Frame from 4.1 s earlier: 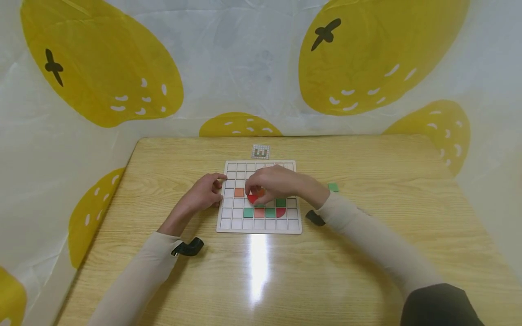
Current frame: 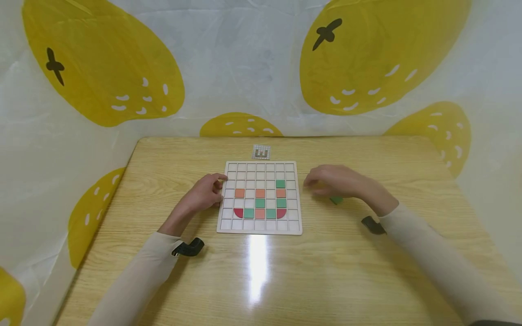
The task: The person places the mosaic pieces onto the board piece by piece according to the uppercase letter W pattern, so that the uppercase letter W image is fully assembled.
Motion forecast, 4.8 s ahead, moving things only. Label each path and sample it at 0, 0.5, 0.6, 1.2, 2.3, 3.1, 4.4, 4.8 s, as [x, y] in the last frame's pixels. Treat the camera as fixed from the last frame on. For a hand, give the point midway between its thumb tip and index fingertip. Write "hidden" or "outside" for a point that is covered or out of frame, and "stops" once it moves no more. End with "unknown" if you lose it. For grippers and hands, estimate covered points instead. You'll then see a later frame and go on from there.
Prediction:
green square mosaic tile: [336, 199] [336, 199] [336, 199] [336, 200] [332, 199] [327, 196] [306, 193] [296, 192]
right hand: [316, 191] [330, 196] [334, 198] [344, 204] [339, 202] [335, 199] [314, 195] [302, 194]

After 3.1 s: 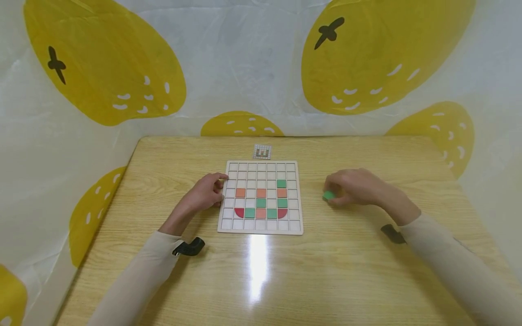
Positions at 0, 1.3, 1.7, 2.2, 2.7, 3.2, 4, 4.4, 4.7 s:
green square mosaic tile: [329, 196] [307, 192] [297, 192] [286, 190] [274, 190] [264, 192] [249, 197] [244, 200] [241, 201]
right hand: [336, 199] [315, 195] [303, 194] [292, 192] [280, 192] [270, 194] [254, 200] [249, 201] [247, 203]

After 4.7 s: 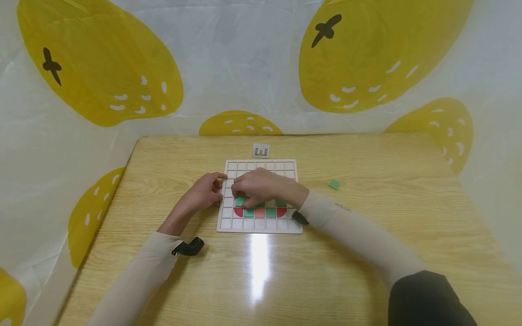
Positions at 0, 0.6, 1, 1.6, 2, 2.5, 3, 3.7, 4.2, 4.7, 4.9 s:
right hand: [245, 203] [243, 203] [254, 198] [274, 192] [287, 191] [305, 187] [322, 187] [339, 187] [344, 187] [340, 188] [338, 188]

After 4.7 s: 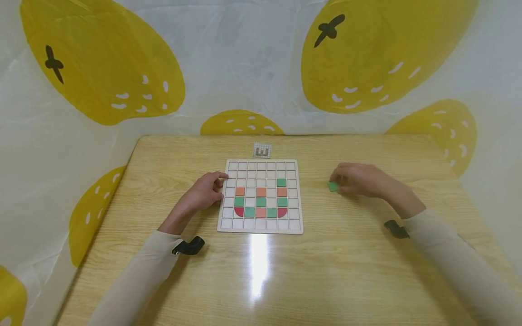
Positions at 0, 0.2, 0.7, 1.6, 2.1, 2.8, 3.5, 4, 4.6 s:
green square mosaic tile: [334, 187] [332, 187] [331, 188] [327, 186] [318, 182] [297, 175] [270, 176] [257, 177] [246, 180]
right hand: [342, 189] [340, 189] [338, 190] [334, 189] [325, 184] [302, 177] [275, 178] [263, 178] [250, 182]

